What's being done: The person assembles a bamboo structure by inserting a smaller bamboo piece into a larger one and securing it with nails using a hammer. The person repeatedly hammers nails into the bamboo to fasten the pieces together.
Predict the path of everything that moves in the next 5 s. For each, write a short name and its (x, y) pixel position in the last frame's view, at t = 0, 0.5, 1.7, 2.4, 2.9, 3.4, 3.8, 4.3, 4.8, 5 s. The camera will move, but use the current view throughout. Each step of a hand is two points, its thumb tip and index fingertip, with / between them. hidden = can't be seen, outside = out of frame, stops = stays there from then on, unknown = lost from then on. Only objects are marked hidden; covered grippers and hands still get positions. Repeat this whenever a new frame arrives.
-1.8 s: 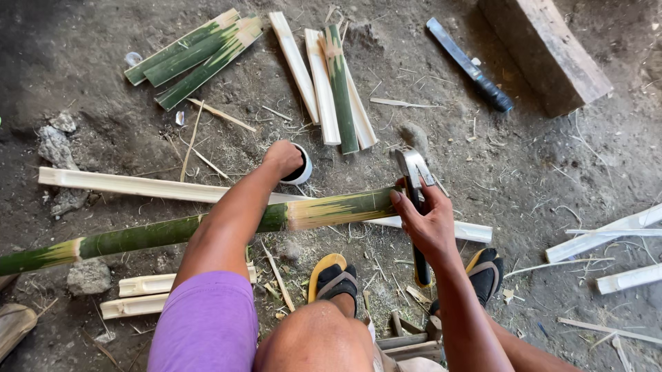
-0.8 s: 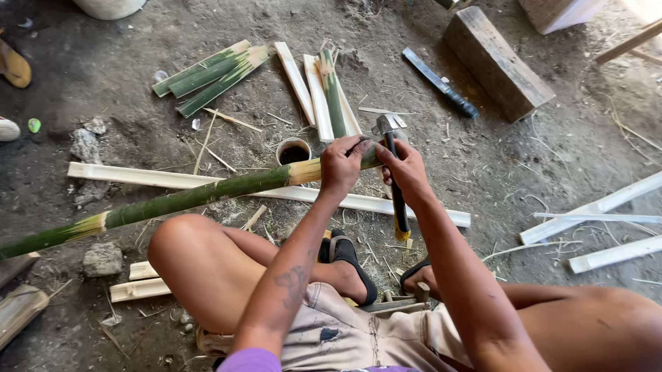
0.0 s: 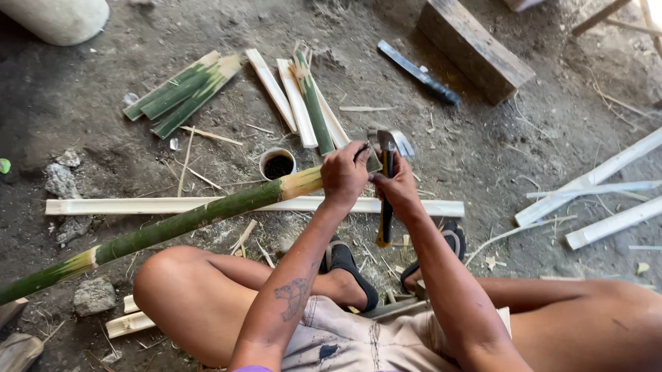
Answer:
claw hammer with yellow and black handle: (388, 178) (397, 178) (397, 182) (452, 208) (427, 176) (436, 158) (436, 166) (437, 160) (448, 155) (424, 168)
long green bamboo slat: (191, 219) (204, 215) (203, 216) (203, 211) stops
left hand: (370, 148)/(365, 144) (380, 150)/(375, 147) (380, 157)/(377, 152) (389, 144)/(384, 143) (381, 144)/(383, 141) (389, 147)/(389, 144) (396, 150)/(391, 147) (397, 164)/(382, 134) (397, 167)/(379, 127) (398, 166)/(377, 128)
right hand: (369, 174)/(379, 153) (376, 174)/(385, 153) (377, 178)/(385, 158) (441, 211)/(446, 209) (444, 216)/(448, 215) (458, 198)/(472, 210) (462, 203)/(474, 211) (456, 188)/(471, 198) (466, 199)/(475, 206) (449, 205)/(466, 210)

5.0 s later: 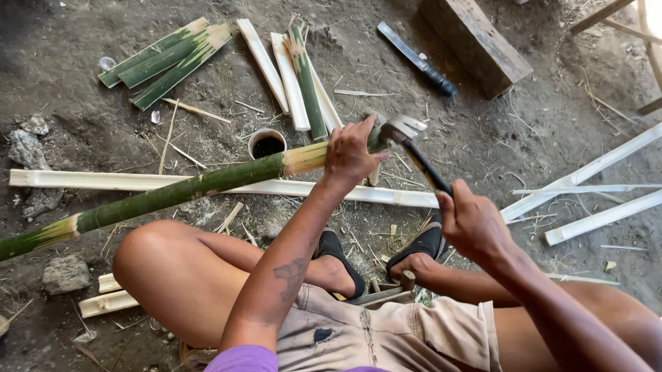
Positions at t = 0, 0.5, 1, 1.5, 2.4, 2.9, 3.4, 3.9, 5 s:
claw hammer with yellow and black handle: (419, 160) (427, 160) (382, 148) (376, 159) (362, 147) (361, 151) (369, 150) (428, 156) (425, 148)
small blue and white cup of nails: (267, 145) (267, 145) (267, 145) (268, 148) (352, 218) (357, 218) (363, 218) stops
left hand: (391, 156)/(373, 115) (383, 158)/(364, 108) (304, 168)/(306, 155) (288, 155)/(285, 150) (374, 219)/(370, 222) (373, 214)/(365, 212) (339, 175)/(342, 167) (375, 125)/(371, 135) (379, 138)/(376, 132)
right hand: (441, 199)/(457, 205) (440, 192)/(453, 201) (391, 178)/(402, 186) (386, 187)/(396, 197) (374, 180)/(385, 186) (373, 183)/(384, 188) (377, 179)/(383, 188) (445, 196)/(437, 210) (443, 186)/(453, 199)

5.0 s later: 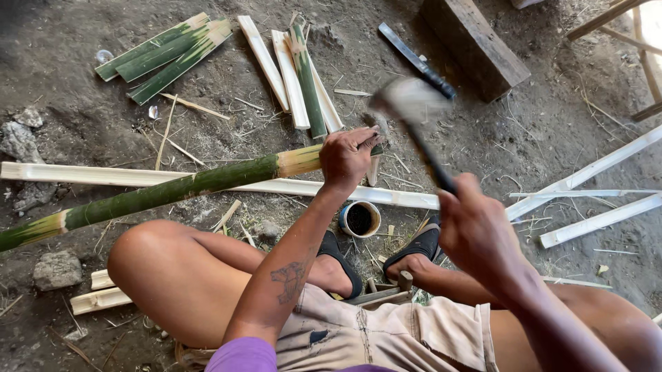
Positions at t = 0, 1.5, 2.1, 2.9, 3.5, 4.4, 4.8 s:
claw hammer with yellow and black handle: (426, 150) (424, 161) (428, 146) (412, 204) stops
long green bamboo slat: (178, 189) (175, 191) (174, 190) (297, 133) (425, 130) (451, 84) (449, 113)
short green bamboo slat with pale inside: (307, 81) (307, 81) (307, 81) (307, 81) (307, 81) (303, 107) (303, 94)
short pale bamboo slat: (372, 170) (372, 170) (372, 170) (502, 144) (607, 122) hidden hidden
left hand: (378, 139)/(376, 133) (385, 164)/(358, 106) (379, 165)/(362, 108) (359, 117)/(358, 120) (261, 161)/(260, 156) (324, 142)/(302, 146) (324, 154)/(322, 167)
right hand: (443, 188)/(451, 201) (446, 195)/(456, 204) (441, 185)/(449, 195) (296, 199)/(297, 172) (526, 106)/(515, 102) (426, 92)/(419, 82) (411, 129)/(403, 122)

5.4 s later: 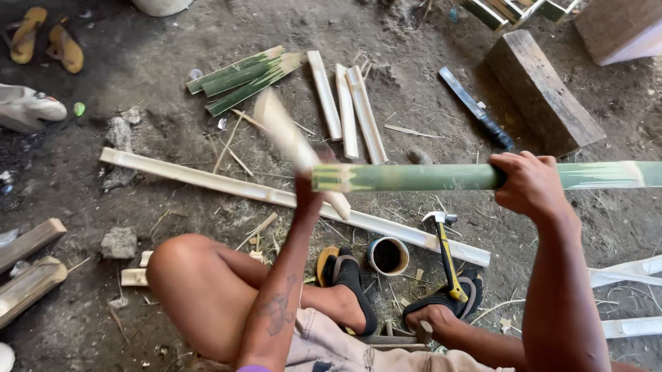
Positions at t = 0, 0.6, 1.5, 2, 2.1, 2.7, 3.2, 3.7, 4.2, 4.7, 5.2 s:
long green bamboo slat: (502, 176) (496, 163) (490, 161) (488, 165) (482, 161) (489, 169) (488, 171) (486, 165) (499, 162) (509, 168) (491, 165)
short green bamboo slat with pale inside: (300, 153) (327, 168) (324, 165) (322, 172) (322, 173) (329, 171) (327, 173) (326, 171) (329, 177) stops
left hand: (335, 164)/(329, 151) (339, 161)/(340, 155) (336, 148)/(341, 140) (336, 153)/(340, 150) (324, 151)/(341, 150) (341, 162)/(361, 173) (344, 161)/(364, 170) (314, 144)/(331, 152) (398, 263)/(398, 265) (392, 259)/(392, 259) (359, 212)/(359, 208)
right hand: (506, 189)/(490, 177) (510, 180)/(502, 166) (505, 180)/(494, 160) (366, 158)/(378, 153) (370, 139)/(379, 157) (396, 145)/(403, 159) (401, 147)/(406, 161) (394, 139)/(400, 159) (382, 134)/(390, 157) stops

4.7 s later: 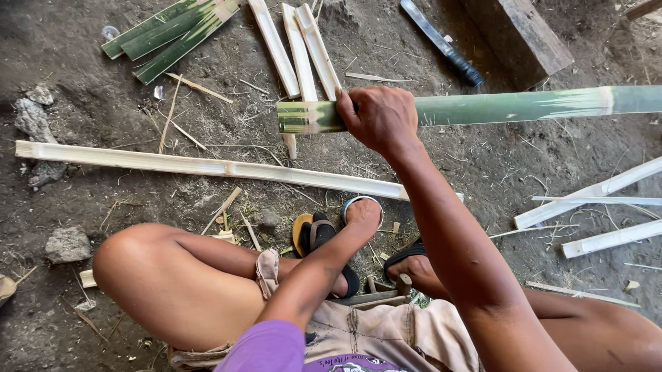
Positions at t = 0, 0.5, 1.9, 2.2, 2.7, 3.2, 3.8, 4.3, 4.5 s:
claw hammer with yellow and black handle: (417, 202) (417, 202) (417, 202) (417, 202) (417, 186) (371, 143) (368, 93) (373, 112) (375, 113)
long green bamboo slat: (481, 109) (463, 107) (466, 103) (466, 101) (485, 101) (473, 97) (471, 98) (469, 97) (465, 96)
left hand: (371, 214)/(371, 214) (331, 175)/(329, 170) (304, 113)/(303, 109) (298, 106)/(299, 106) (293, 107)/(292, 102) (302, 100)/(302, 96) (307, 98)/(306, 99) (307, 99)/(307, 94) (334, 102)/(293, 78)
right hand: (337, 91)/(352, 115) (342, 88)/(353, 112) (349, 85)/(359, 107) (348, 77)/(352, 88) (408, 215)/(426, 197) (398, 192)/(394, 182) (382, 158)/(391, 157) (393, 158)/(403, 169) (394, 159)/(405, 166)

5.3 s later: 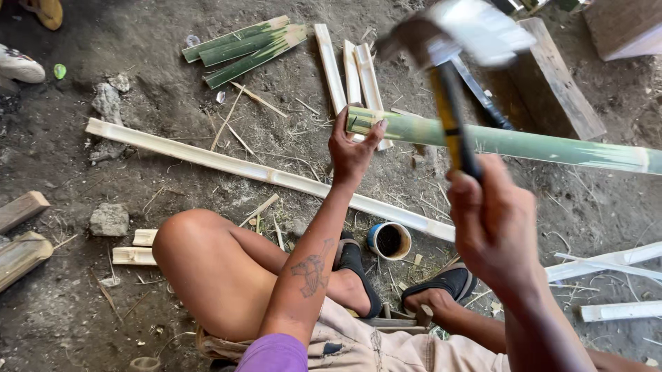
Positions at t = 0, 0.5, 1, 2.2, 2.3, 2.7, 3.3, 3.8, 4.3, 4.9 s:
claw hammer with yellow and black handle: (452, 103) (500, 111) (397, 141) (435, 144) (436, 144) (425, 149) (423, 146) (428, 146) stops
long green bamboo slat: (507, 144) (513, 145) (504, 142) (509, 143) (505, 143) (521, 148) (512, 145) (504, 143) stops
left hand: (383, 123)/(363, 107) (385, 125)/(365, 106) (384, 128)/(361, 105) (333, 114)/(351, 108) (319, 125)/(331, 113) (389, 238)/(389, 239) (390, 235)/(386, 232) (329, 126)/(332, 114) (338, 105)/(338, 104) (352, 113)/(350, 108)
right hand: (459, 177)/(456, 182) (465, 187)/(455, 186) (414, 186)/(421, 180) (431, 181)/(436, 190) (432, 181)/(435, 190) (421, 184)/(426, 193) (421, 181)/(425, 191) (425, 180)/(426, 189) (426, 182)/(429, 193) (426, 184)/(429, 194)

